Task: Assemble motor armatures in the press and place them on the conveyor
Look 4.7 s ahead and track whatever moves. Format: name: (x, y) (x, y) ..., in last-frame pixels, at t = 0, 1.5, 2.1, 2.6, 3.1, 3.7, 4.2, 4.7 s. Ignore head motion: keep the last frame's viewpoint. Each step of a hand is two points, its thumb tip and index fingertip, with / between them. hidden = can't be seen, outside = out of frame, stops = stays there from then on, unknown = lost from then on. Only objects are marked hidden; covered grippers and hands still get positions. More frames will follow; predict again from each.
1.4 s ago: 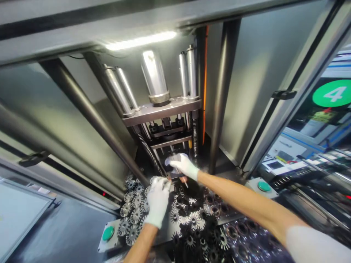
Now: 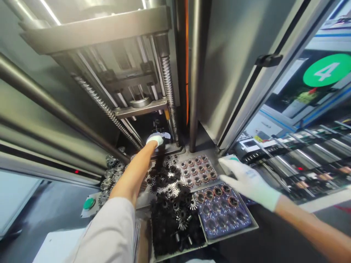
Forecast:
slotted steel rotor core: hidden hidden (123, 201) (135, 186) (131, 168) (151, 122) (157, 135) (155, 134)
black star-shaped end insulator: hidden (172, 178) (170, 169) (152, 140) hidden hidden hidden hidden
left hand: (166, 138)/(162, 139) (69, 222)/(77, 199) (122, 204)/(123, 193) (131, 194)/(135, 184) (124, 180)/(124, 175) (150, 126)/(150, 121) (160, 138)/(155, 131) (128, 241)/(129, 225)
right hand: (223, 175)/(220, 160) (175, 181)/(173, 178) (170, 177)/(169, 167) (155, 142)/(154, 136) unknown

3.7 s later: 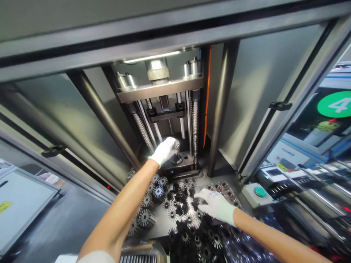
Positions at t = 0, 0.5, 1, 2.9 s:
slotted steel rotor core: (175, 145) (178, 157) stops
left hand: (176, 149)/(176, 144) (183, 160)/(178, 153) outside/(149, 256) (187, 143)/(173, 139)
right hand: (200, 205)/(194, 196) (208, 224)/(203, 221) (199, 215)/(193, 213) (304, 192)/(289, 173)

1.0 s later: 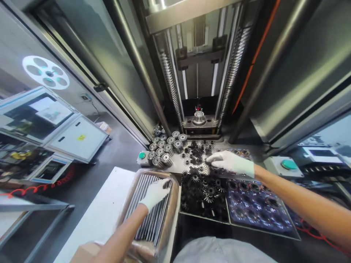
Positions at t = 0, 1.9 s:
left hand: (167, 189)/(167, 181) (218, 94)/(202, 90)
right hand: (213, 164)/(208, 163) outside

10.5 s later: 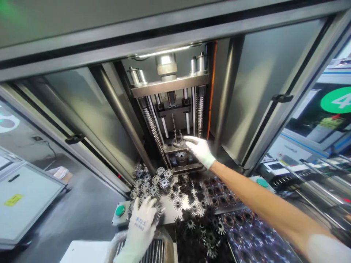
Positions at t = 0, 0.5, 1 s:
slotted steel rotor core: (156, 210) (165, 167) (180, 138)
black star-shaped end insulator: (185, 142) (180, 146) (184, 152)
left hand: (152, 217)/(158, 210) (168, 169)/(167, 162) (181, 141)/(181, 136)
right hand: (187, 144)/(184, 139) (184, 145)/(181, 141) (183, 230)/(178, 221)

